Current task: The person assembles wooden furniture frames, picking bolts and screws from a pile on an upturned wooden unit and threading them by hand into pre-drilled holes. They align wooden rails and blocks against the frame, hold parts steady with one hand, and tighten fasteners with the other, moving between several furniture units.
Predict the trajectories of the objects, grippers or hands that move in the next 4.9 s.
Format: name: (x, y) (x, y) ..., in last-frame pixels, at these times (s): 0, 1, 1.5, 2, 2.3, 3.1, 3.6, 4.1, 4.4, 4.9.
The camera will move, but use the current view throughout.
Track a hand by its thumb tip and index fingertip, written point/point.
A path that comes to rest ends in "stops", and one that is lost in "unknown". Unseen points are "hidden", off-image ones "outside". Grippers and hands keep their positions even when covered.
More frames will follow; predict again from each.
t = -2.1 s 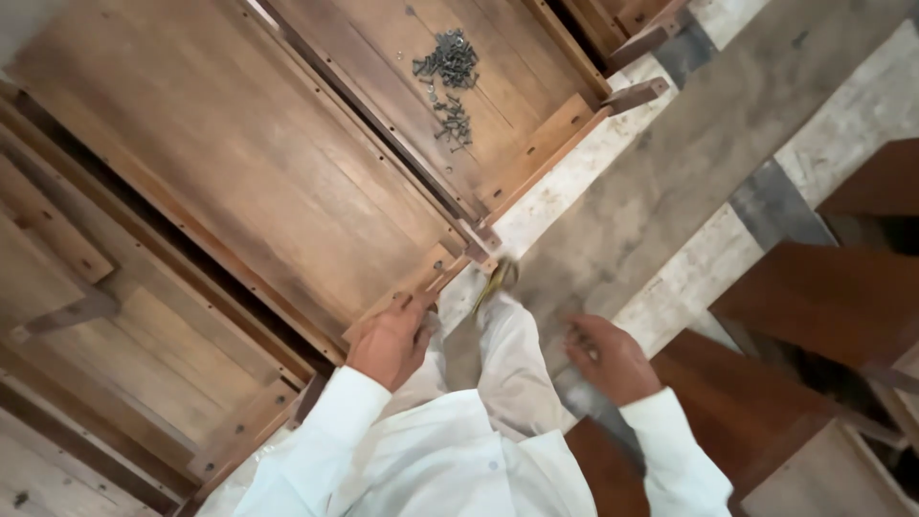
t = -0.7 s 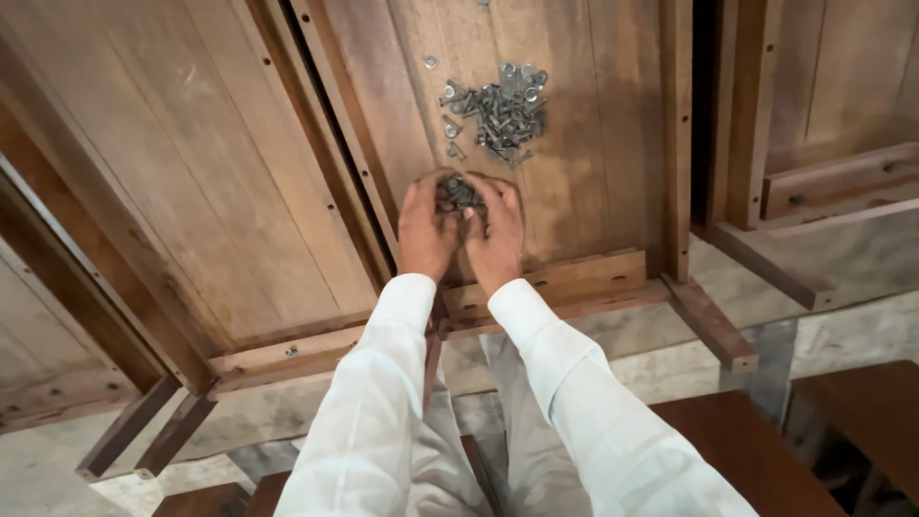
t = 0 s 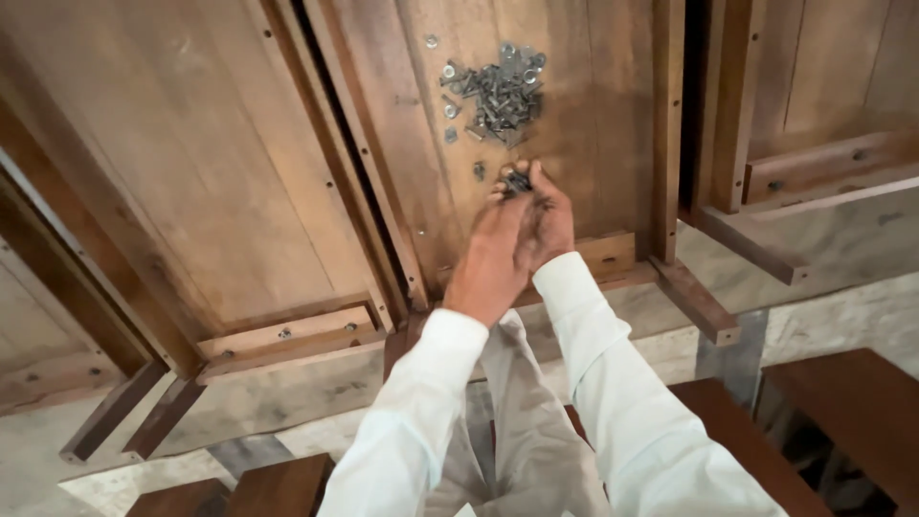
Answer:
handful of dark bolts: (515, 181) outside outside outside outside outside outside outside stops
right hand: (538, 162)/(525, 170) outside outside outside outside outside outside outside outside outside

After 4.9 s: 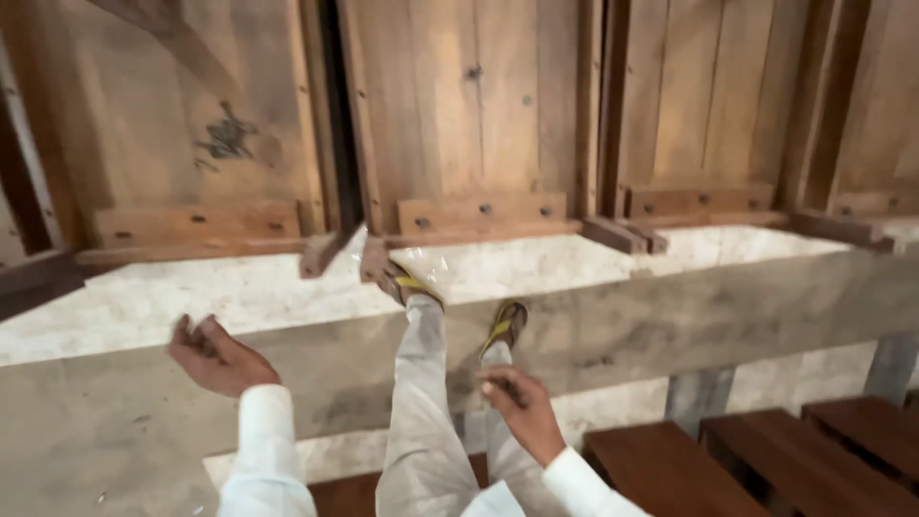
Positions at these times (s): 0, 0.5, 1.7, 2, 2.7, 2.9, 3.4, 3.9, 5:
small metal washer: (526, 101) (526, 101) hidden hidden hidden hidden (164, 273) (151, 258) hidden
single dark bolt: hidden hidden hidden hidden hidden hidden hidden (121, 228) (140, 232)
left hand: (213, 323)/(192, 316) (484, 374)/(484, 364) (515, 101)/(522, 86) (510, 96)/(516, 77) (399, 121)/(401, 109) (193, 231)/(197, 218) (135, 278)/(141, 272) (122, 263)/(129, 254) (105, 258)/(102, 268)
right hand: (489, 384)/(485, 375) (516, 335)/(513, 326) (547, 131)/(547, 119) (539, 126)/(541, 116) (450, 121)/(439, 119) (249, 158)/(255, 147) (168, 164)/(159, 152) (128, 225)/(126, 215) (143, 239)/(142, 232)

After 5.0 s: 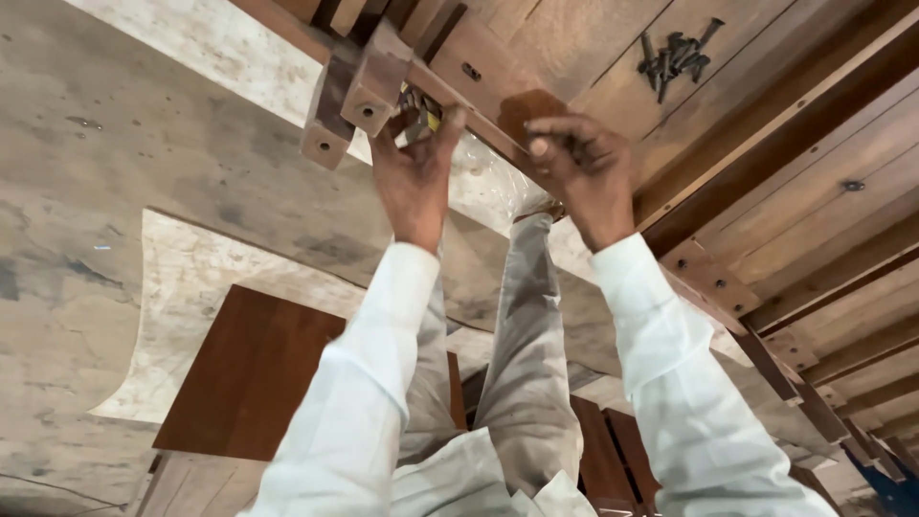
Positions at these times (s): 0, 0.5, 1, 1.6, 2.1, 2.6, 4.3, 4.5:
wooden leg frame with slotted rail: (514, 126) (504, 126) (509, 128) (527, 158) (540, 160) (540, 153) hidden (570, 147)
single dark bolt: (531, 131) (476, 75) (471, 75) (466, 76) (468, 76) (467, 77) hidden hidden
left hand: (458, 118)/(414, 101) (467, 111)/(421, 84) (470, 115)/(427, 91) (474, 132)/(453, 136) (473, 148)/(451, 133) (473, 116)/(441, 103) unknown
right hand: (532, 147)/(531, 131) (501, 89)/(489, 72) (484, 92)/(481, 69) (469, 94)/(460, 68) (465, 87)/(467, 60) (470, 93)/(462, 75) unknown

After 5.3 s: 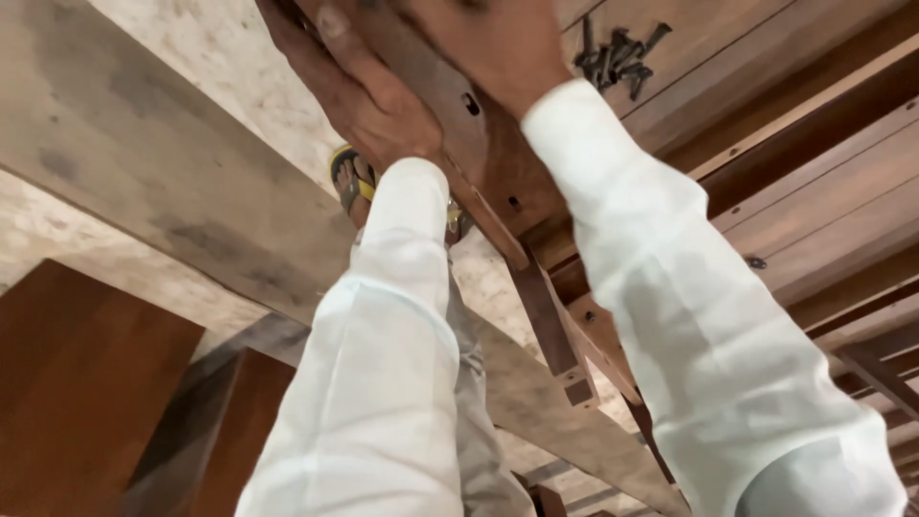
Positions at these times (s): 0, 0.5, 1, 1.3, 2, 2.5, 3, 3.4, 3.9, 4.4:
wooden leg frame with slotted rail: (457, 122) (452, 111) (450, 105) (453, 111) (459, 130) (460, 116) (462, 120) (468, 135) (461, 144) (442, 110)
single dark bolt: hidden outside outside outside (362, 2) hidden hidden hidden hidden outside
left hand: (328, 36)/outside (330, 19)/outside outside outside (391, 23)/outside (378, 23)/outside (356, 22)/outside (343, 2)/outside (343, 15)/outside (245, 18)/outside

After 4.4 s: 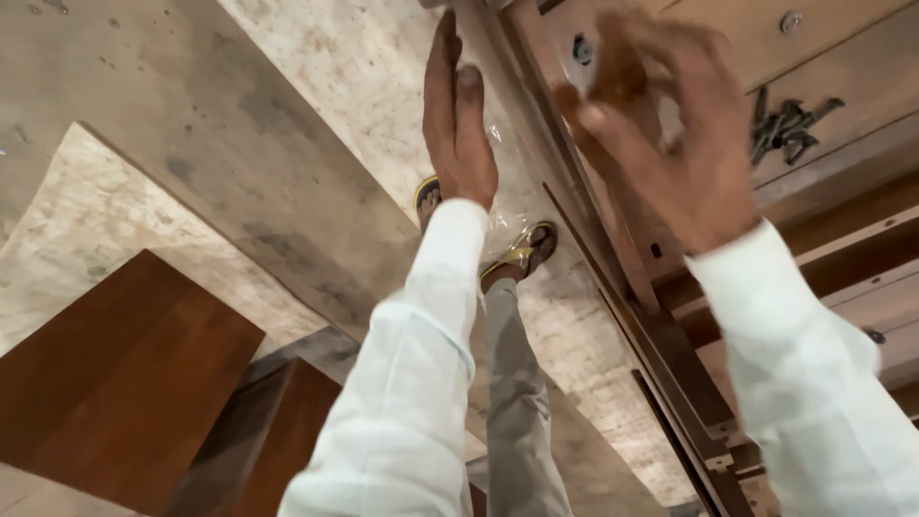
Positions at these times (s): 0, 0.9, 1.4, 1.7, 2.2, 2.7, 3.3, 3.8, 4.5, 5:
wooden leg frame with slotted rail: (610, 165) (610, 165) (610, 165) (610, 165) (612, 159) (596, 149) (589, 153) (614, 175) stops
left hand: (479, 72)/(453, 22) (465, 67)/(459, 37) (603, 271)/(601, 257) (684, 331)/(644, 287) (698, 321)/(650, 278) (656, 302)/(643, 289) (658, 307)/(631, 303) (632, 283)/(586, 258) (556, 28)/(515, 0) (558, 18)/outside
right hand: (583, 117)/(626, 41) (586, 390)/(606, 363) outside/(842, 502) (778, 294)/(739, 278) (738, 273)/(730, 271) (715, 291)/(715, 280) (694, 278)/(694, 278) (757, 324)/(770, 299) (649, 287)/(731, 192) (649, 283)/(724, 191)

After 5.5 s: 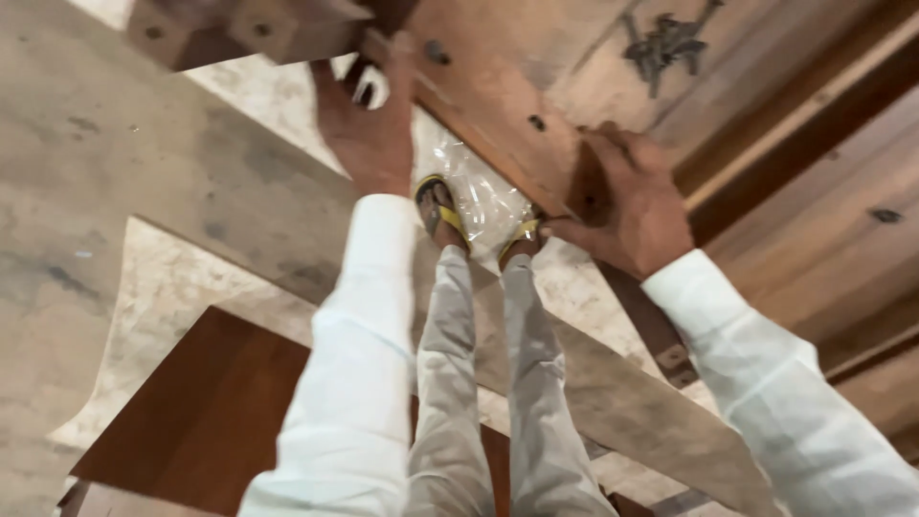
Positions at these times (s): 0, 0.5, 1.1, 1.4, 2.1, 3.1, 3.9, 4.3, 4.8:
wooden leg frame with slotted rail: (517, 136) (523, 136) (518, 132) (515, 135) (498, 142) (503, 144) (517, 131) (507, 144) (517, 150)
left hand: (398, 46)/(325, 24) (391, 49)/(329, 34) (377, 34)/(350, 39) (375, 30)/(354, 36) (380, 39)/(334, 31) (380, 41)/(336, 26) (402, 52)/(337, 36) (519, 123)/(442, 123) (506, 145)/(421, 115)
right hand: (554, 232)/(589, 131) (550, 233)/(577, 135) (553, 229)/(585, 131) (551, 211)/(579, 118) (462, 77)/(419, 49) (437, 69)/(416, 29) (620, 137)/(607, 124) (739, 306)/(713, 295) (665, 407)/(700, 319)

